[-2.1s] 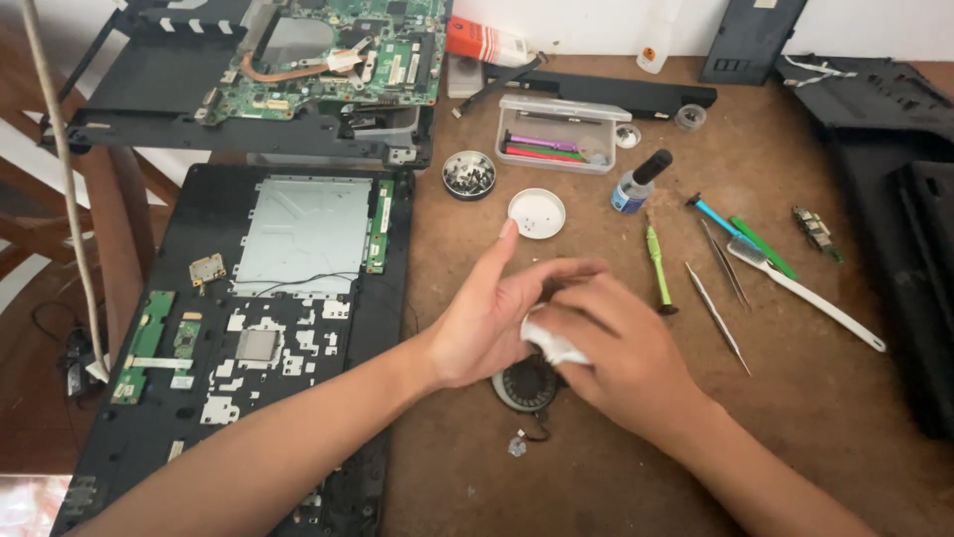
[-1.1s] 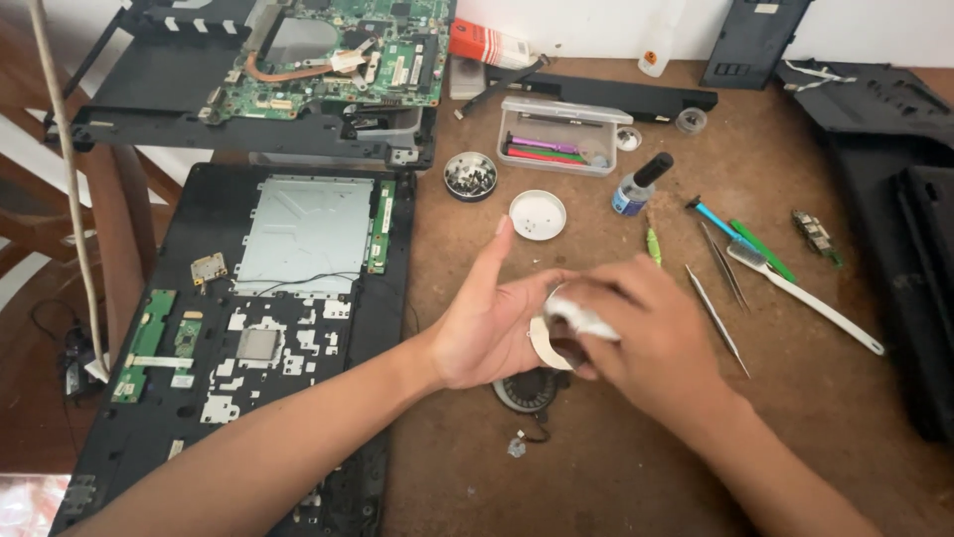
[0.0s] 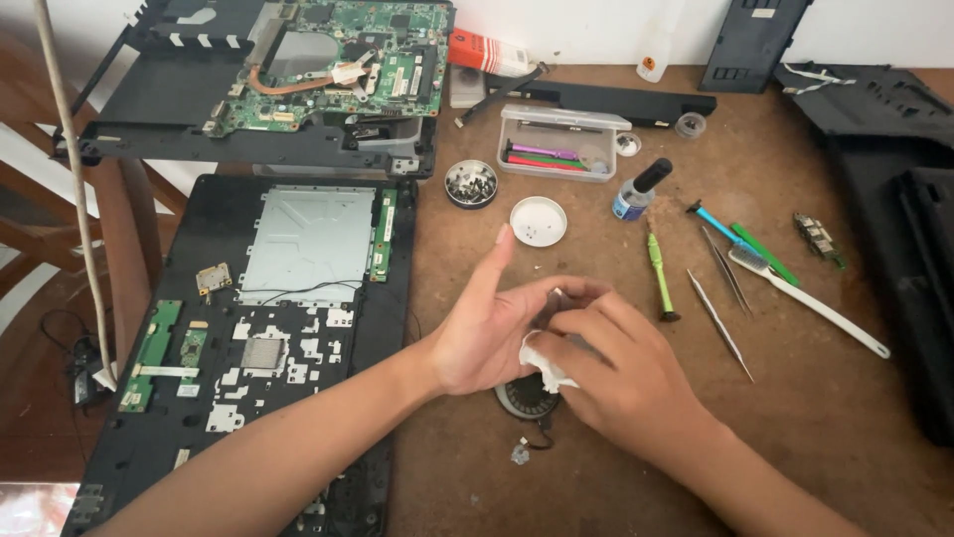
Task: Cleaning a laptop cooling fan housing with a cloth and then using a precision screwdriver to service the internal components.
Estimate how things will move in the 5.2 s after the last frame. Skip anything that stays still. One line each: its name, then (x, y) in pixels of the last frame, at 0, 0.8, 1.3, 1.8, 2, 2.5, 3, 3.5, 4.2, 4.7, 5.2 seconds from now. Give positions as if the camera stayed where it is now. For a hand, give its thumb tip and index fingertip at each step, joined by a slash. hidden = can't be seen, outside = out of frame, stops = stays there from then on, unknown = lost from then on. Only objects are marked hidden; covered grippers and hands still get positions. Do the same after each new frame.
white cleaning cloth: (546, 365) (569, 341) (546, 372) (724, 285) (700, 285) stops
silver metal fan cover plate: (552, 309) (546, 338) (540, 317) (522, 287) (547, 309) (570, 336) (712, 238) (608, 311) (591, 349) (584, 349) (574, 343)
black laptop cooling fan: (528, 395) (528, 395) (528, 395) (528, 395) (528, 395) (528, 395) (535, 384) (589, 352) (585, 354) (583, 350) (573, 345)
left hand: (508, 228)/(614, 296) (511, 234)/(606, 288) (501, 225)/(601, 280) (528, 275)/(524, 237) (550, 310)/(548, 256) (577, 276)/(561, 265) (512, 413)/(542, 362) (556, 365)/(570, 285) (558, 382)/(581, 309) (559, 379)/(565, 312) (555, 384)/(564, 290)
right hand: (561, 344)/(537, 340) (581, 337)/(568, 310) (568, 352)/(544, 348) (712, 306)/(728, 239) (602, 360)/(609, 268) (600, 351)/(618, 314) (725, 267)/(759, 213) (652, 313)/(667, 337) (647, 334)/(622, 351) (592, 386)/(596, 331) (583, 386)/(582, 326)

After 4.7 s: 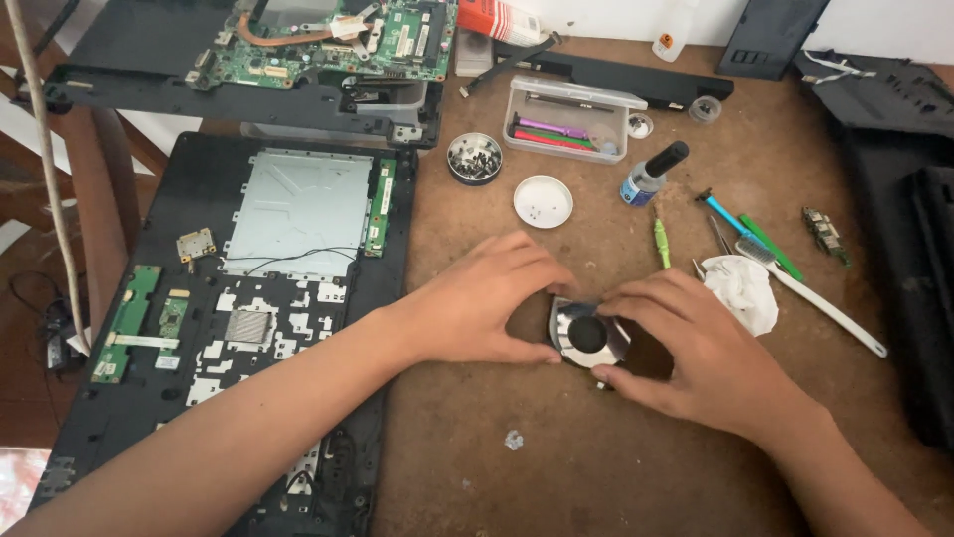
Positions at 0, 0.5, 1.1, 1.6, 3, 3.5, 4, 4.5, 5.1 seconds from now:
silver metal fan cover plate: (587, 334) (577, 328) (579, 327) (594, 308) (634, 309) (625, 302) (625, 302) (641, 355) (598, 342)
black laptop cooling fan: (587, 336) (577, 330) (576, 329) (588, 311) (625, 312) (617, 304) (599, 303) (585, 351) (590, 345)
left hand: (560, 364)/(570, 295) (555, 369)/(569, 273) (554, 365)/(572, 279) (565, 339)/(579, 262) (607, 358)/(602, 243) (580, 296)/(594, 277) (567, 292)/(592, 274) (574, 311)/(608, 312) (571, 308)/(604, 297)
right hand: (594, 372)/(601, 317) (583, 372)/(587, 311) (594, 377)/(595, 297) (618, 335)/(626, 262) (663, 330)/(666, 274) (653, 326)/(651, 272) (661, 313)/(674, 289) (658, 354)/(667, 329) (613, 335)/(610, 297)

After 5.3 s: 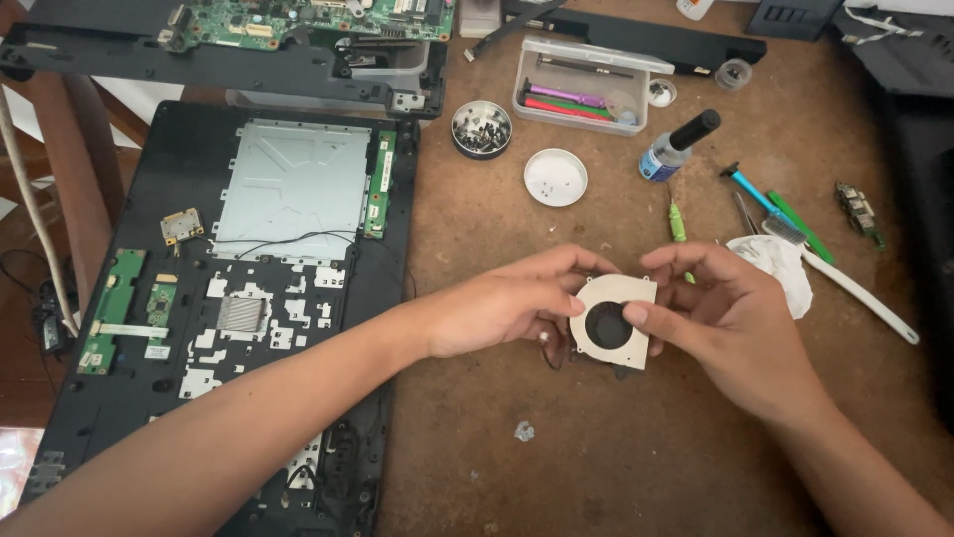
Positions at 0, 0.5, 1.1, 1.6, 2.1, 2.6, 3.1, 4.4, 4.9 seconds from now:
silver metal fan cover plate: (613, 321) (619, 320) (616, 314) (618, 309) (621, 312) (618, 317) (597, 317) (581, 309) (578, 309)
black laptop cooling fan: (607, 325) (610, 324) (609, 317) (609, 313) (615, 318) (608, 323) (586, 324) (575, 313) (574, 313)
left hand: (582, 306)/(616, 282) (596, 314)/(623, 281) (592, 298)/(630, 268) (594, 296)/(624, 273) (591, 313)/(633, 278) (600, 295)/(620, 307) (602, 285)/(572, 311) (582, 359)/(598, 279) (581, 358)/(599, 262)
right hand: (633, 313)/(643, 268) (636, 313)/(635, 273) (640, 317)/(643, 278) (645, 318)/(658, 267) (652, 324)/(666, 276) (645, 328)/(647, 275) (620, 322)/(627, 272) (718, 259)/(730, 258) (701, 284)/(689, 267)

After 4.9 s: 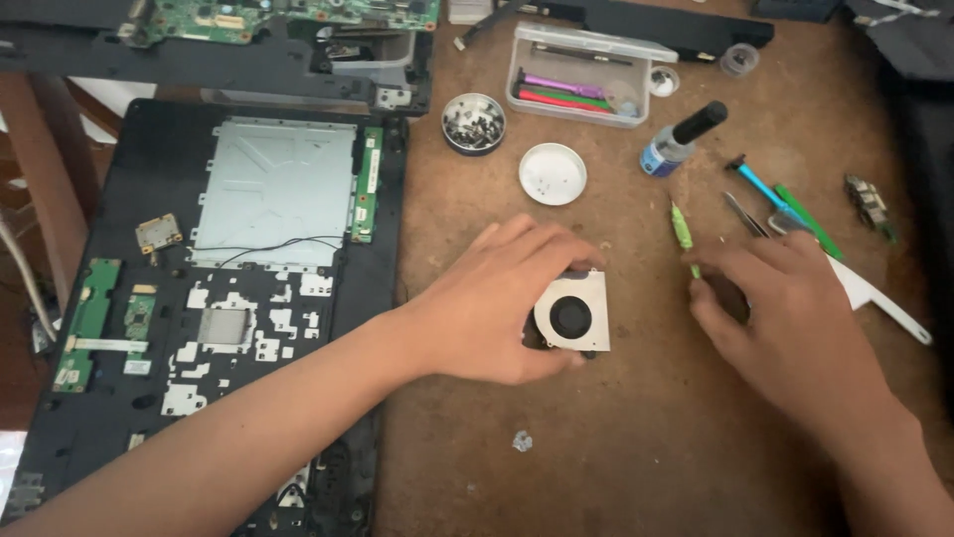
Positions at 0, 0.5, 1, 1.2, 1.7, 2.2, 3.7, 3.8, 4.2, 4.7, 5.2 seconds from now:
lime green precision screwdriver: (684, 236) (700, 232) (762, 231) (715, 223) (715, 199) (877, 169) (700, 252) (700, 251) (687, 256) (683, 267) (683, 269)
white round tin lid: (552, 175) (553, 173) (581, 212) (579, 223) stops
left hand: (577, 367)/(595, 266) (532, 231)/(536, 167) (570, 246)/(584, 178) (572, 258)/(586, 193) (530, 168)/(533, 160) (518, 139)/(546, 103) (578, 236)/(588, 207) (583, 246)/(593, 197) (572, 232)/(581, 197) (599, 252)/(599, 218) (593, 232)/(593, 227)
right hand: (702, 285)/(689, 268) (762, 283)/(717, 263) (779, 241)/(761, 220) (705, 237)/(717, 229) (755, 208)/(748, 232) (852, 207)/(832, 202) (673, 254)/(671, 238) (673, 251)/(670, 238) (665, 253)/(666, 239) (669, 265)/(675, 248) (668, 266)/(672, 251)

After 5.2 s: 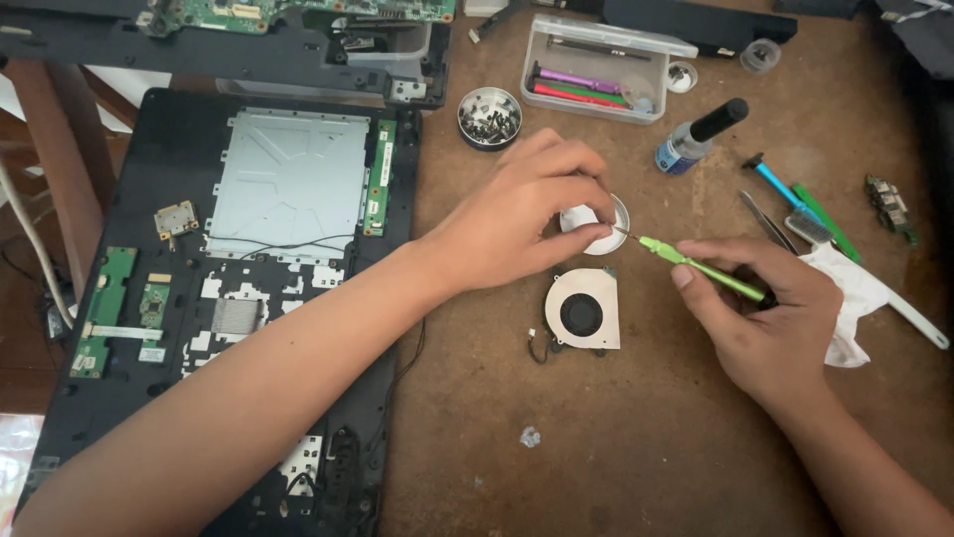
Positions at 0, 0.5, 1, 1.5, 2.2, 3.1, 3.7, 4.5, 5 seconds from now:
silver metal fan cover plate: (584, 309) (584, 309) (576, 283) (578, 262) stops
black laptop cooling fan: (580, 315) (580, 315) (574, 288) (573, 267) stops
lime green precision screwdriver: (701, 270) (689, 266) (676, 244) (702, 213) (763, 248) (733, 230) (731, 241) (721, 210) (709, 230)
white round tin lid: (595, 222) (600, 190) stops
left hand: (607, 230)/(607, 225) (596, 205)/(588, 201) (605, 217)/(600, 213) (595, 203)/(593, 193) (598, 219)/(587, 213) (590, 210)/(576, 215) (588, 211)/(574, 210) (609, 241)/(591, 232) (599, 236)/(580, 224)
right hand: (681, 266)/(686, 251) (608, 384)/(610, 302) (587, 325)/(604, 276) (645, 259)/(664, 207) (810, 260)/(733, 223) (745, 179)/(704, 193) (741, 192)/(704, 207) (673, 212)/(665, 199) (669, 220)/(660, 205)

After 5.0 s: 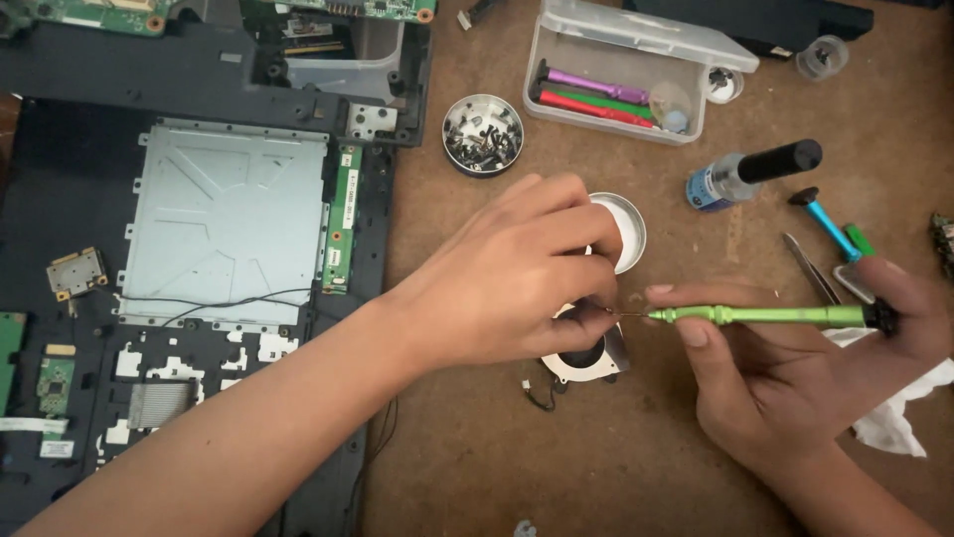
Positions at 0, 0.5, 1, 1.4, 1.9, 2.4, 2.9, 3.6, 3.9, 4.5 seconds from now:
silver metal fan cover plate: (586, 352) (586, 352) (586, 352) (586, 352) (586, 352) (586, 352) (586, 352) (614, 314) (620, 315) (621, 320)
black laptop cooling fan: (581, 355) (581, 355) (581, 355) (581, 355) (581, 355) (581, 355) (581, 355) (607, 318) stops
lime green precision screwdriver: (757, 315) (750, 315) (762, 295) (755, 303) (785, 308) (787, 309) (803, 267) (810, 249) (792, 239) (783, 248)
tiny screw: (611, 312) (616, 310) (621, 313) (625, 315) (641, 307) (644, 311) (653, 284) (670, 273) (661, 271) (659, 275)
left hand: (617, 313)/(594, 298) (616, 311)/(587, 296) (624, 323)/(609, 310) (617, 325)/(605, 318) (631, 314)/(626, 314) (625, 320)/(630, 313) (597, 443)/(598, 278) (600, 359)/(604, 272) (605, 360)/(620, 269) (605, 361)/(614, 268)
right hand: (707, 299)/(693, 268) (703, 301)/(671, 286) (704, 295)/(735, 261) (699, 299)/(676, 291) (698, 318)/(869, 264) (704, 317)/(908, 289) (723, 279)/(941, 241) (735, 269)/(927, 210) (718, 268)/(893, 186) (715, 264)/(889, 208)

